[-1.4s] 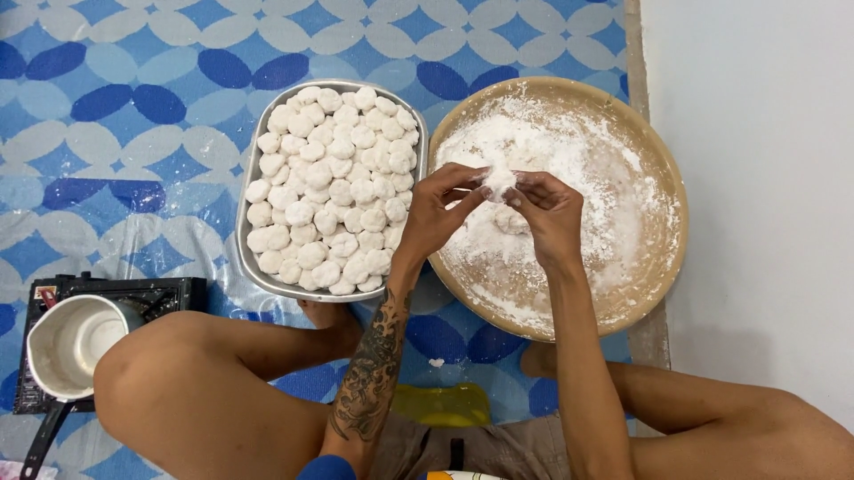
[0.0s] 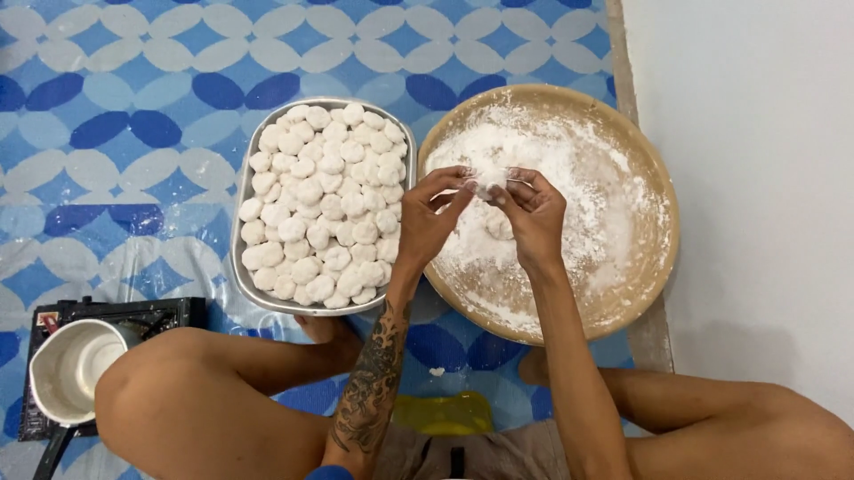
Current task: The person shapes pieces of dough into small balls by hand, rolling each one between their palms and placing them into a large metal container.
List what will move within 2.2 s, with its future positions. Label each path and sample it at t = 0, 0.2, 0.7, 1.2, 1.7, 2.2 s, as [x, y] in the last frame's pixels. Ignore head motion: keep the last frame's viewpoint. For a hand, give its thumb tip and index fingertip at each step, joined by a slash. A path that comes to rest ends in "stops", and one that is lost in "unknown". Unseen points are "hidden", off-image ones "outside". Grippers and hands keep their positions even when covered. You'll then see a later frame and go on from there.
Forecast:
left hand: [474, 188]/[471, 183] [467, 188]/[469, 167] [473, 192]/[468, 182] [475, 189]/[473, 179] [465, 178]/[463, 165] [471, 176]/[469, 159]

